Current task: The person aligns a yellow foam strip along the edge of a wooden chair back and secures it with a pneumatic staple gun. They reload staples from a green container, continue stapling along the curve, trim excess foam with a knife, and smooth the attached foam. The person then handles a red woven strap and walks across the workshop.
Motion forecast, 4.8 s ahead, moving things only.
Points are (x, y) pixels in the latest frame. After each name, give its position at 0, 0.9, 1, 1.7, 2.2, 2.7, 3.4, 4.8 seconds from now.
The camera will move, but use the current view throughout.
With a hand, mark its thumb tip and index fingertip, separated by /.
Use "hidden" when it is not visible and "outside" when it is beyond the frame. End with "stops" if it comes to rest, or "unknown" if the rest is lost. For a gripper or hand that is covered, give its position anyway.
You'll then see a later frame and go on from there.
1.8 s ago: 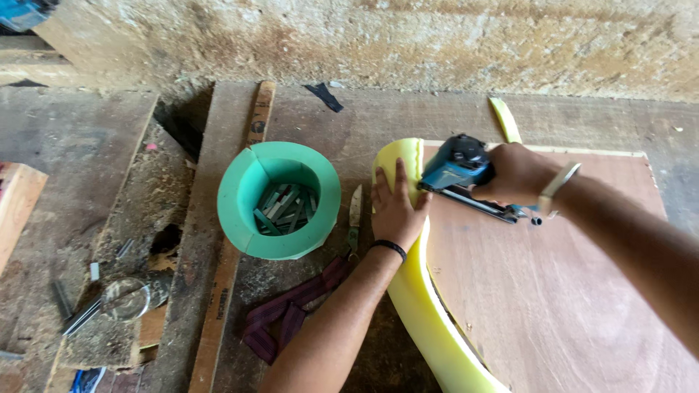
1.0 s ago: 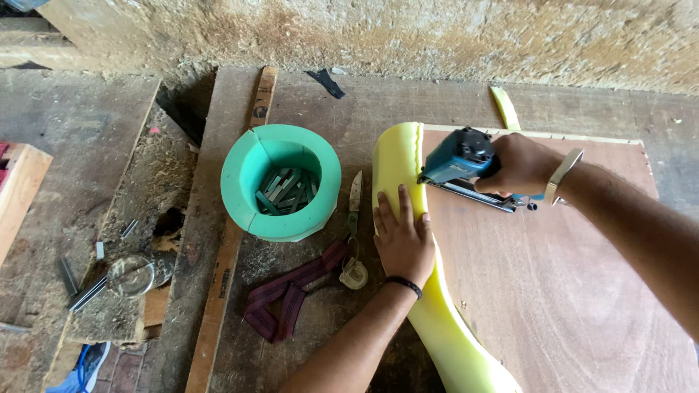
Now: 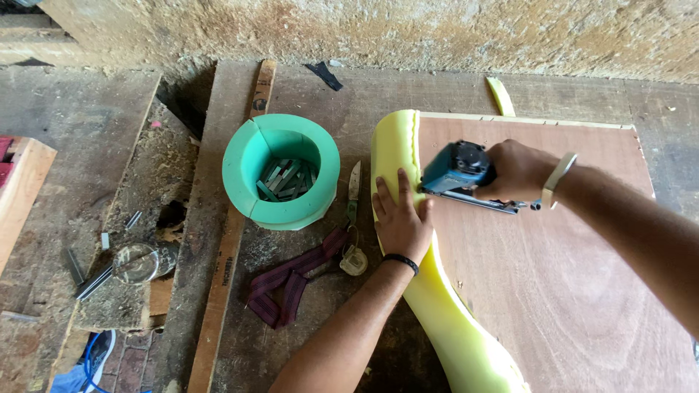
blue pneumatic staple gun: (463, 172) (464, 186) (471, 191) (470, 209) (477, 219) (475, 231) (484, 248) (509, 290)
left hand: (431, 202)/(400, 171) (431, 230)/(401, 200) (432, 230)/(401, 200) (451, 233)/(395, 199) (445, 252)/(395, 229) (448, 251)/(392, 225) (461, 279)/(393, 250) (482, 319)/(404, 267)
right hand: (479, 197)/(487, 189) (480, 210)/(489, 198) (483, 215)/(492, 203) (485, 231)/(498, 221) (495, 243)/(508, 232) (492, 253)/(511, 245) (506, 268)/(520, 259) (530, 311)/(532, 301)

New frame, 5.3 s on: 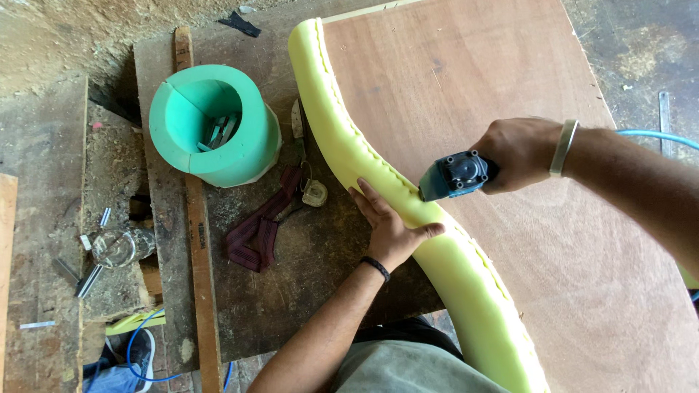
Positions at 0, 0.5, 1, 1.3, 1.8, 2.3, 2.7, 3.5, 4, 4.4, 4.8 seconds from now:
blue pneumatic staple gun: (460, 176) (478, 189) (488, 195) (495, 203) (495, 202) (577, 313) (686, 341) outside outside stops
wooden chair panel with yellow foam edge: (511, 199) (511, 199) (511, 199) (511, 199) (511, 199) (511, 199) (492, 227) (494, 229) (542, 227) (574, 237) (564, 258)
long flat metal knife blade: (664, 122) (664, 122) (664, 122) (664, 122) (664, 122) (664, 122) (664, 122) (664, 122) (664, 122) outside outside
left hand: (439, 225)/(354, 181) (442, 221)/(354, 181) (442, 223)/(352, 181) (442, 226)/(352, 179) (437, 223)/(354, 175) (431, 212)/(351, 170) (492, 257)/(473, 215) (469, 247)/(431, 213) (479, 359)/(426, 358) (511, 383)/outside outside
right hand: (484, 186)/(488, 180) (498, 201)/(499, 193) (514, 211)/(512, 202) (510, 223)/(508, 209) (511, 223)/(519, 212) (582, 335)/(590, 319) (655, 367)/(678, 353) outside (668, 189)/(664, 174) (633, 192)/(642, 178) (666, 293)/(666, 287)

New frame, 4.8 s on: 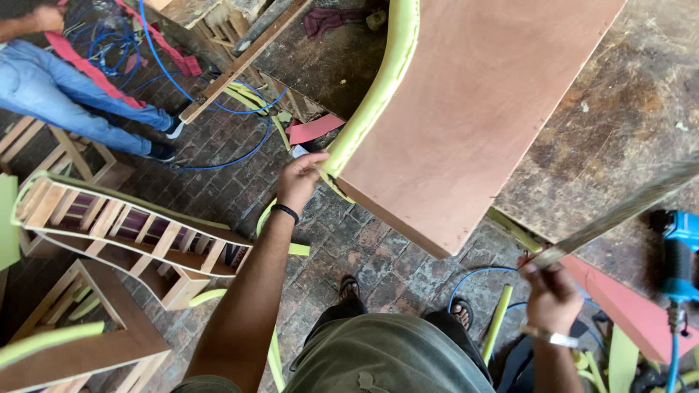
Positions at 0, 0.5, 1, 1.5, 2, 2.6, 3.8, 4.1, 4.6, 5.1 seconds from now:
long flat metal knife blade: (617, 214) (379, 181) (361, 177) (352, 172) (360, 194) (344, 173) (354, 192) (362, 200) (366, 201) (376, 210)
left hand: (322, 167)/(328, 154) (335, 175)/(333, 163) (336, 171)/(334, 168) (332, 172)/(331, 170) (331, 176)/(336, 165) (318, 173)/(320, 169) (296, 178)/(294, 172) (288, 179)/(285, 173) (278, 178)/(273, 172) (267, 180)/(263, 174)
right hand: (526, 265)/(530, 258) (378, 232)/(379, 228) (371, 215)/(375, 215) (374, 218)/(377, 217) (378, 225)/(382, 220) (382, 222)/(386, 219) (388, 225)/(392, 224) (391, 225)/(393, 223) (401, 231)/(405, 229) (414, 240)/(417, 236)

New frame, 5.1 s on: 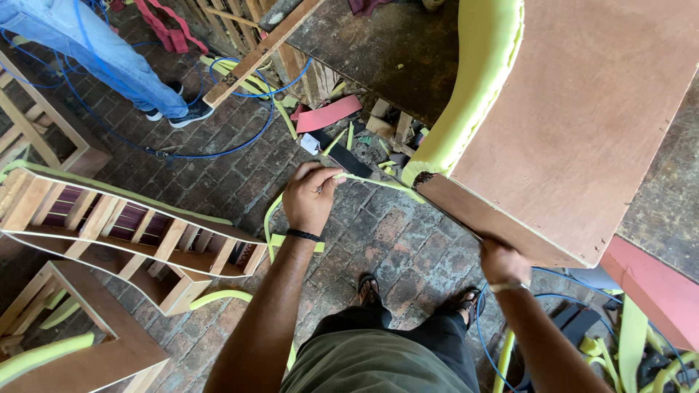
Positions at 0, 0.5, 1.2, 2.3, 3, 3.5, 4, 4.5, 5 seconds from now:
wooden chair panel with yellow foam edge: (568, 104) (568, 104) (568, 104) (568, 104) (563, 64) (559, 72) (563, 75) (662, 47) outside
long flat metal knife blade: (439, 210) (453, 219) (427, 221) (416, 105) (356, 20) (345, 2) stops
thin yellow foam offcut: (380, 183) (371, 188) (303, 193) (345, 188) stops
left hand: (339, 178)/(337, 170) (326, 180)/(323, 173) (296, 176)/(290, 170) (427, 157)/(432, 158) (346, 33)/(329, 18) (420, 127)/(422, 131) (420, 159)/(435, 165) (479, 103)/(447, 104) (567, 131)/(547, 101)
right hand: (478, 240)/(479, 237) (486, 245)/(487, 237) (462, 268)/(466, 265) (449, 181)/(438, 184) (438, 125)/(464, 94) (465, 114)/(491, 88) (539, 164)/(567, 127) (616, 181)/(640, 151) (637, 164)/outside

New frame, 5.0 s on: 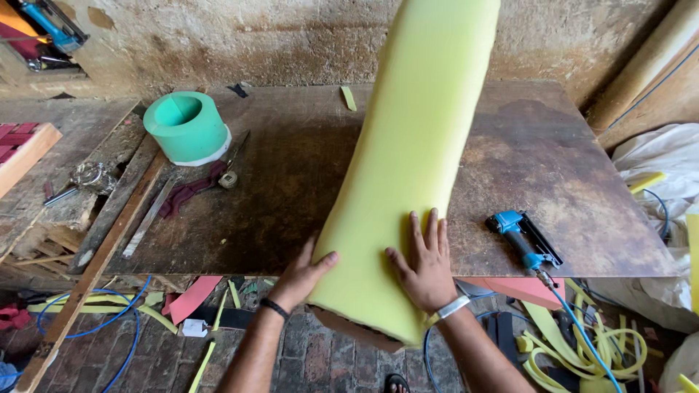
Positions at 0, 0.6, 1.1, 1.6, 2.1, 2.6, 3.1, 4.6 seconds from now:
wooden chair panel with yellow foam edge: (410, 169) (419, 163) (422, 146) (415, 131) (418, 141) (413, 146) (410, 154) (382, 196)
left hand: (337, 255)/(326, 228) (378, 257)/(364, 214) (380, 238)/(348, 199) (371, 248)/(329, 222) (363, 247)/(341, 222) (365, 246)/(343, 219) (358, 249)/(338, 223) (259, 343)/(246, 354)
right hand: (391, 251)/(420, 211) (387, 254)/(403, 212) (382, 204)/(395, 159) (379, 207)/(385, 167) (374, 269)/(379, 228) (405, 268)/(409, 239) (413, 228)/(411, 233) (350, 373)/(337, 308)

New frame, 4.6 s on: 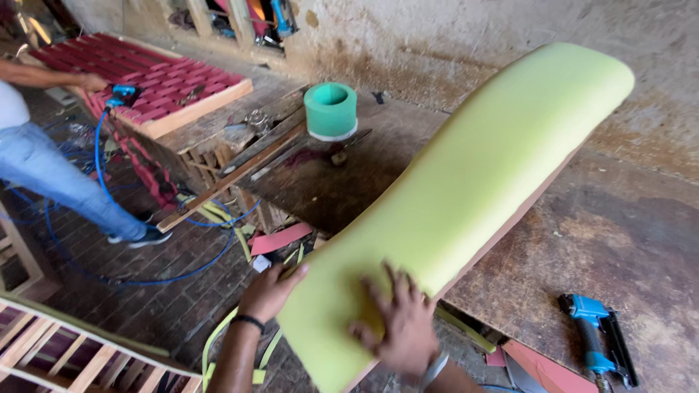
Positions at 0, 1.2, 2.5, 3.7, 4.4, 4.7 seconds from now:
wooden chair panel with yellow foam edge: (453, 207) (491, 184) (334, 350) outside outside outside
left hand: (305, 268)/(292, 276) (379, 273)/(354, 241) (237, 337)/(251, 303) outside outside outside
right hand: (358, 326)/(373, 273) (653, 57)/(651, 45) (284, 363)/(304, 363) outside outside outside

